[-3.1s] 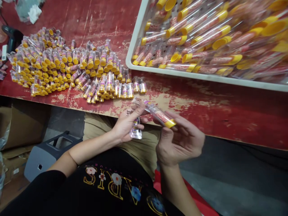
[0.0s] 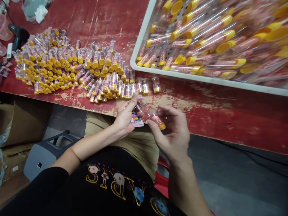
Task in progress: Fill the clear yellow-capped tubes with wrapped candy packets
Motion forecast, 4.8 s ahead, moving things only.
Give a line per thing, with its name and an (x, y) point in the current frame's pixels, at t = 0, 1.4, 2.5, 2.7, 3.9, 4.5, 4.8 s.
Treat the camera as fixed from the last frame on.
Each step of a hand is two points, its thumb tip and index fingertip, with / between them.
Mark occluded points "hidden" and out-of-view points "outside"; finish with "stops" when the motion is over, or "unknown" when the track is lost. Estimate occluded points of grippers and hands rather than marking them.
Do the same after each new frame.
stack of printed wrappers: (136, 120) (136, 121) (146, 122) (138, 123) (133, 128) (133, 125) (129, 124)
clear yellow-capped tube: (154, 118) (161, 123) (169, 120) (158, 117) (154, 117) (151, 113) (145, 82)
left hand: (142, 90)/(140, 102) (143, 97)/(142, 103) (167, 103)/(156, 104) (158, 105)/(153, 104) (158, 122)/(156, 107) (157, 117)/(153, 107) (136, 111)/(133, 101)
right hand: (148, 122)/(158, 106) (162, 129)/(170, 119) (163, 127)/(174, 120) (158, 126)/(168, 120) (159, 124)/(164, 117) (157, 119)/(161, 113) (156, 86)/(157, 79)

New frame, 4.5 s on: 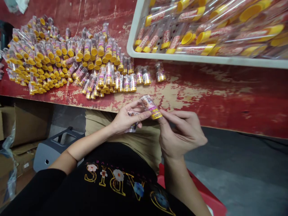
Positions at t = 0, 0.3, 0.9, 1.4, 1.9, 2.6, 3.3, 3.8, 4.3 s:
stack of printed wrappers: (131, 122) (128, 121) (131, 107) (145, 102) (144, 116) (150, 113) (138, 113) (127, 110) (132, 110)
clear yellow-capped tube: (151, 107) (144, 72) stops
clear yellow-capped tube: hidden hidden (163, 83) (187, 90) (217, 114) (174, 108) (181, 79) (153, 73) (153, 73)
left hand: (157, 113)/(154, 100) (135, 106)/(132, 95) (139, 86)/(131, 90) (170, 74)/(142, 89) (170, 84)/(146, 99) (192, 108)/(167, 89) (147, 88)/(147, 93) (136, 88)/(134, 96) (146, 89)/(140, 95)
right hand: (158, 113)/(162, 108) (157, 75)/(157, 67) (142, 91)/(152, 81) (188, 81)/(168, 85) (202, 116)/(240, 101) (176, 119)/(185, 111) (185, 87)/(187, 82) (181, 44)/(193, 49) (139, 103)/(140, 99)

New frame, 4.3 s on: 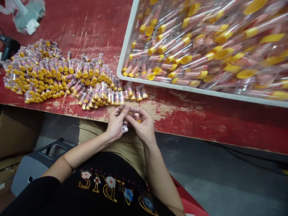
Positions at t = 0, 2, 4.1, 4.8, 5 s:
stack of printed wrappers: (122, 121) (80, 147) (180, 138) (147, 118) (145, 117)
clear yellow-capped tube: (136, 117) (77, 132) hidden hidden hidden
left hand: (132, 104)/(128, 109) (72, 133)/(80, 124) (200, 123)/(214, 122) (174, 109)/(147, 111) (169, 101)/(149, 106)

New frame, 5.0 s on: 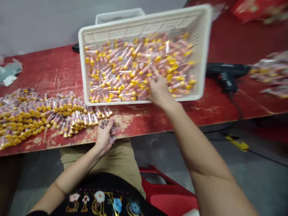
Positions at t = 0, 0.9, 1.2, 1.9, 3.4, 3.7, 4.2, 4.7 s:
stack of printed wrappers: (111, 131) (105, 135) (109, 135) (133, 134) (110, 134) (104, 137) (101, 142) (97, 137)
clear yellow-capped tube: hidden (135, 131) (134, 129) (145, 133) (121, 131) (114, 132) (102, 116) hidden
left hand: (116, 117)/(113, 122) (111, 121)/(107, 131) (117, 123)/(113, 132) (145, 127)/(134, 130) (119, 126)/(120, 132) (114, 130)/(116, 135) (99, 129)/(102, 128) (99, 121)/(99, 120)
right hand: (143, 89)/(144, 87) (136, 130)/(133, 122) (137, 130)/(140, 122) (144, 132)/(141, 135) (128, 141)/(127, 131) (121, 138)/(118, 132) (107, 121)/(105, 118) (106, 94)/(107, 96)

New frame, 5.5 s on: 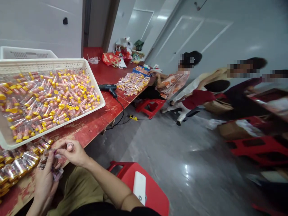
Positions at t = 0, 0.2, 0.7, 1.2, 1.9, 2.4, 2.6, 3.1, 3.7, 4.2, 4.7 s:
stack of printed wrappers: (54, 167) (54, 165) (56, 164) (45, 178) (44, 183) (47, 183) (45, 183) (46, 190) (42, 189) (53, 172) (58, 170)
clear yellow-capped tube: (68, 148) (68, 147) (73, 148) (56, 163) (49, 170) (50, 169) (47, 171) (38, 156) (29, 160) hidden hidden
clear yellow-capped tube: hidden hidden hidden hidden hidden hidden hidden hidden (48, 130) (63, 157) (69, 154)
left hand: (57, 149)/(52, 155) (58, 148)/(50, 157) (48, 146)/(50, 157) (43, 159)/(50, 162) (53, 169)/(58, 172) (57, 169)/(59, 172) (54, 170)/(55, 174) (39, 171)/(46, 170) (39, 172)/(42, 169) (55, 155)/(53, 158) (59, 151)/(57, 161)
right hand: (52, 152)/(56, 150) (52, 150)/(58, 151) (71, 155)/(74, 146) (69, 162)/(62, 156) (64, 170)/(59, 162) (61, 168)/(59, 162) (59, 168)/(57, 164) (46, 157)/(46, 153) (45, 132)/(48, 129) (54, 157)/(58, 158) (70, 149)/(69, 148)

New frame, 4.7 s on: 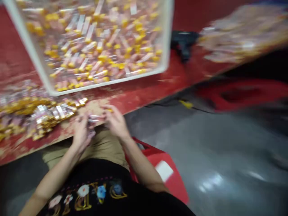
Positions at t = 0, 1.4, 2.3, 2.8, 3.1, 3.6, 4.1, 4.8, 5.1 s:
stack of printed wrappers: (89, 126) (91, 123) (86, 122) (101, 121) (92, 123) (90, 125) (92, 128) (87, 134) (84, 136)
clear yellow-capped tube: (102, 115) (107, 115) (104, 120) (135, 118) (133, 116) (119, 119) (108, 121) (99, 106) (89, 98)
left hand: (92, 109)/(89, 118) (101, 110)/(93, 110) (97, 112)/(90, 115) (109, 110)/(103, 110) (100, 112)/(100, 111) (99, 117)/(99, 114) (105, 128)/(102, 116) (86, 119)/(90, 117) (83, 121)/(85, 119)
right hand: (105, 112)/(102, 109) (110, 117)/(111, 112) (104, 117)/(105, 121) (140, 117)/(139, 110) (138, 121)/(141, 109) (120, 125)/(122, 119) (109, 127)/(108, 121) (100, 108)/(100, 106) (93, 102)/(92, 100)

